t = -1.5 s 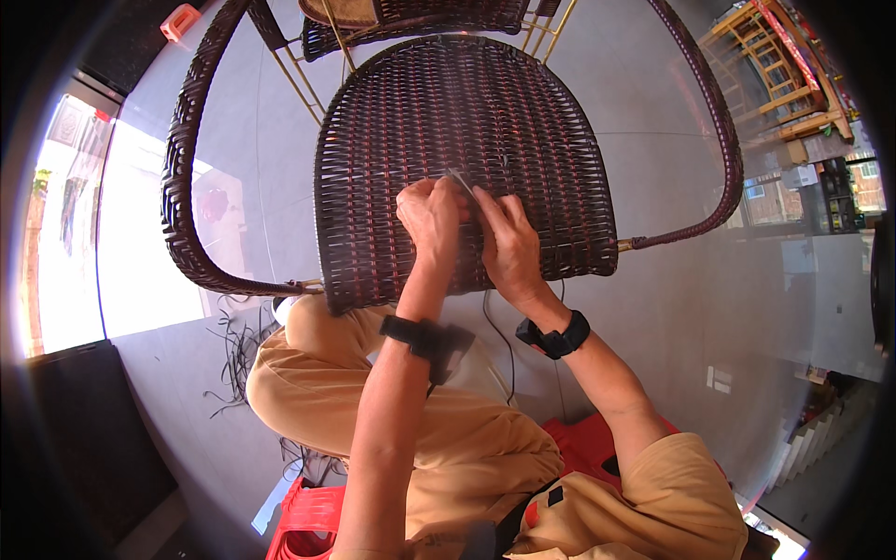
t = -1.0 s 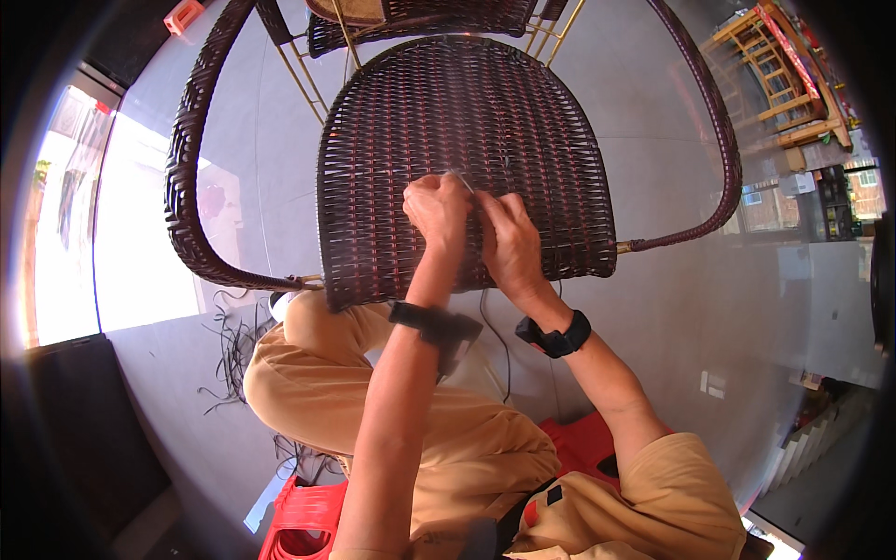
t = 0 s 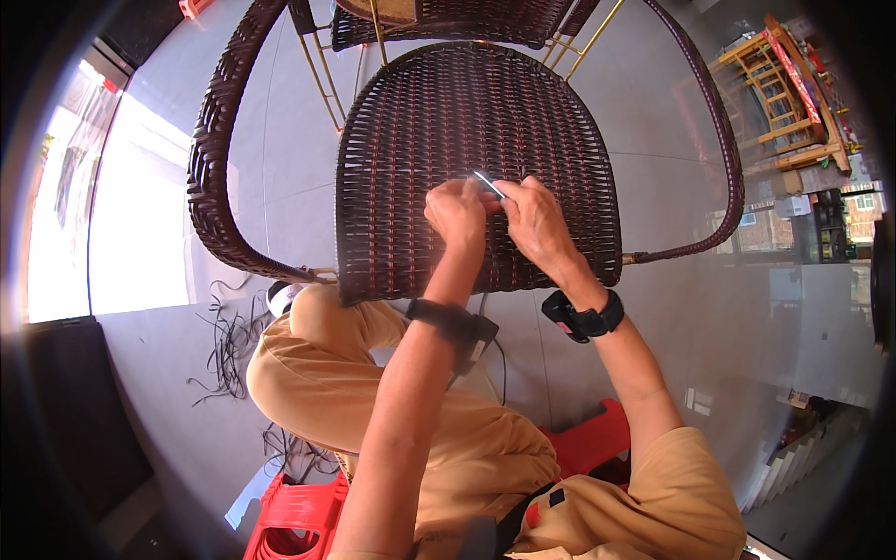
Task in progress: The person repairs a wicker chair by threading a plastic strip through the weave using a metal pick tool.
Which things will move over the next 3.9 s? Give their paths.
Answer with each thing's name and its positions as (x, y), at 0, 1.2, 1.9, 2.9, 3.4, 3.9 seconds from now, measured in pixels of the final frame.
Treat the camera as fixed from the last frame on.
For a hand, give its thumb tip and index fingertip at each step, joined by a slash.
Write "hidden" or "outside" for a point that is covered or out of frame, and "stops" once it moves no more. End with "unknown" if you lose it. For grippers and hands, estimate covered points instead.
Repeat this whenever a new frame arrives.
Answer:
metal pick tool with yellow handle: (497, 190) (491, 188) (492, 193) (504, 176) (497, 171) (494, 174)
right hand: (505, 201)/(494, 187) (505, 215)/(498, 185) (508, 208)/(500, 187) (516, 184)/(506, 170) (511, 184)/(501, 169) (509, 186)/(499, 172)

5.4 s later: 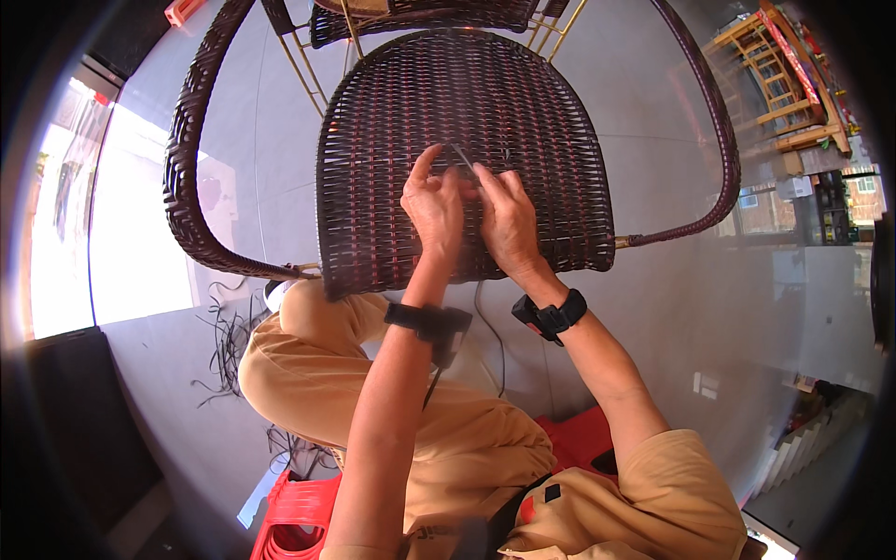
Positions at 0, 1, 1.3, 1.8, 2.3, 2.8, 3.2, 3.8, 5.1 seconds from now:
dark plastic weaving strip: (456, 169) (459, 167) (435, 164) (435, 164) (437, 168) (448, 170) (453, 173) (452, 176) (434, 160)
right hand: (483, 191)/(477, 167) (482, 191)/(478, 163) (482, 189)/(479, 162) (483, 190)/(479, 164) (486, 188)/(481, 165) (495, 173)/(490, 155) (493, 164)/(481, 148) (478, 184)/(476, 158) (478, 185)/(476, 161)

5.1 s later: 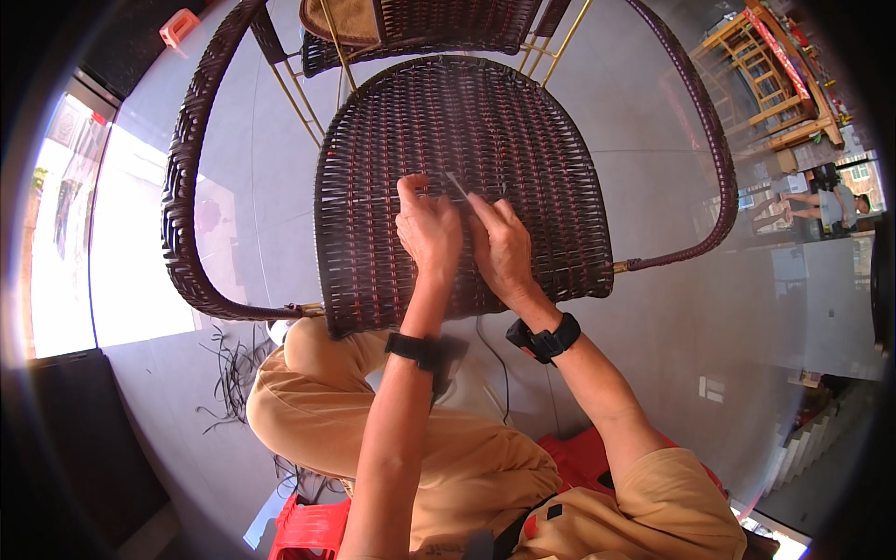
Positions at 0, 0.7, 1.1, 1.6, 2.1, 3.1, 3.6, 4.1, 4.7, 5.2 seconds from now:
metal pick tool with yellow handle: (466, 196) (469, 196) (467, 196) (467, 193) (466, 194) (467, 193) (466, 195) (466, 192) (486, 195) (479, 187)
dark plastic weaving strip: (433, 193) (431, 193) (446, 195) (452, 203) (457, 206) (449, 192) (442, 196) (425, 190) (461, 202) (461, 203)
left hand: (439, 196)/(423, 183) (435, 191)/(431, 183) (437, 196)/(431, 172) (439, 197)/(435, 194) (446, 200)/(447, 208) (439, 191)/(432, 199) (433, 203)/(437, 172) (420, 189)/(424, 177) (449, 201)/(445, 211) (450, 205)/(445, 210)
right hand: (478, 218)/(474, 193) (478, 217)/(472, 194) (477, 217)/(472, 194) (477, 216)/(473, 193) (476, 214)/(472, 194) (478, 218)/(473, 193) (477, 217)/(473, 193) (476, 213)/(472, 191) (490, 212)/(487, 188) (495, 193)/(488, 185)

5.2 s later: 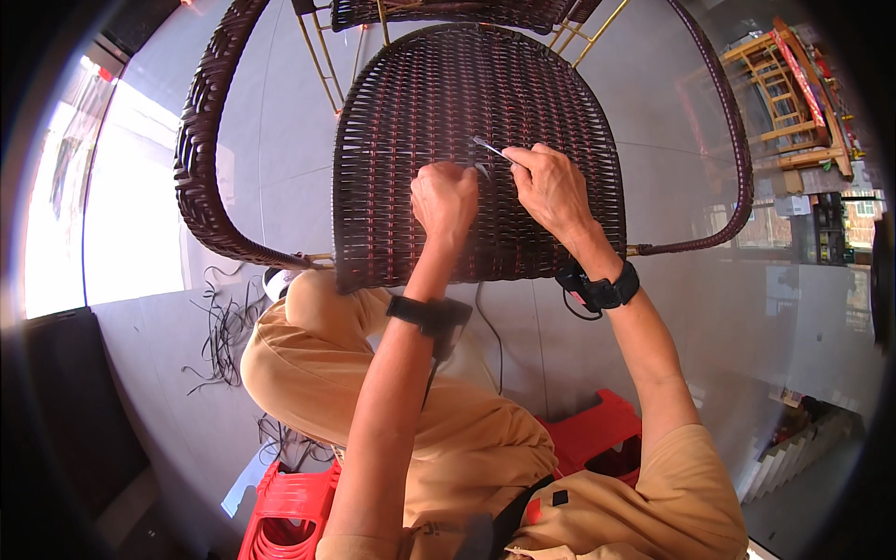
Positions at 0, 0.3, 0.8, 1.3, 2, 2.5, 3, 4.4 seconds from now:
metal pick tool with yellow handle: (503, 154) (503, 149) (503, 151) (501, 153) (529, 177) (503, 151) (503, 145) (496, 139)
right hand: (518, 162)/(512, 154) (524, 157)/(521, 157) (518, 158)/(508, 142) (513, 152)/(498, 146) (523, 187)/(530, 169) (523, 160)/(514, 151) (527, 147)/(525, 147) (517, 141)/(508, 142)

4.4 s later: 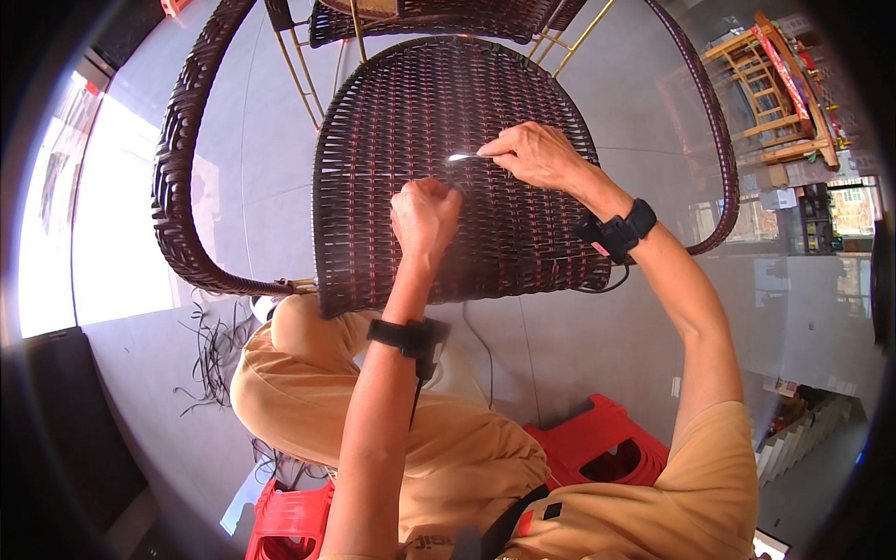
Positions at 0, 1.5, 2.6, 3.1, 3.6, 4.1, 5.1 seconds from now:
right hand: (499, 156)/(491, 157) (502, 175)/(484, 152) (486, 174)/(479, 158) (476, 141)/(478, 146) (483, 156)/(493, 157) (471, 158)/(489, 159) (467, 159)/(487, 163)

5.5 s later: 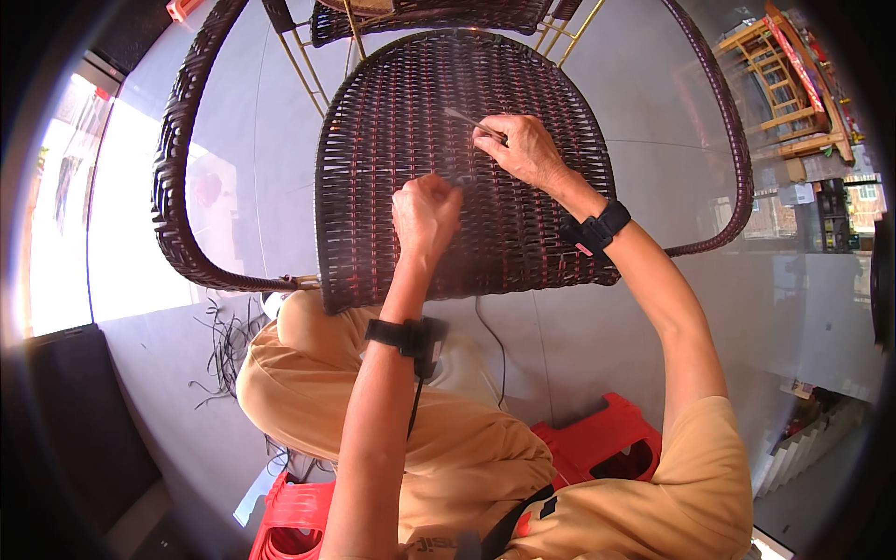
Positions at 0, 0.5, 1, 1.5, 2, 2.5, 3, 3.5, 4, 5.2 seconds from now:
metal pick tool with yellow handle: (480, 126) (448, 143) (447, 140) (444, 139) (457, 111) (478, 126) (482, 123) (486, 120) (510, 118) (480, 76)
dark plastic weaving strip: (462, 183) (465, 182) (466, 180) (464, 179) (458, 172) (458, 167) (449, 166) (452, 166) (461, 164) (458, 153)
left hand: (455, 188)/(450, 195) (453, 186)/(449, 195) (457, 186)/(452, 194) (460, 186)/(458, 191) (462, 180)/(457, 195) (460, 177)/(468, 184) (445, 167)/(449, 177) (453, 170)/(451, 175) (452, 174)/(450, 179) (454, 181)/(451, 173)
right hand: (476, 137)/(481, 138) (457, 150)/(449, 141) (457, 148)/(459, 140) (453, 148)/(462, 138) (457, 121)/(469, 118) (449, 143)/(447, 134) (451, 130)/(452, 133) (454, 123)/(455, 124) (475, 122)/(474, 124) (458, 86)/(459, 90)

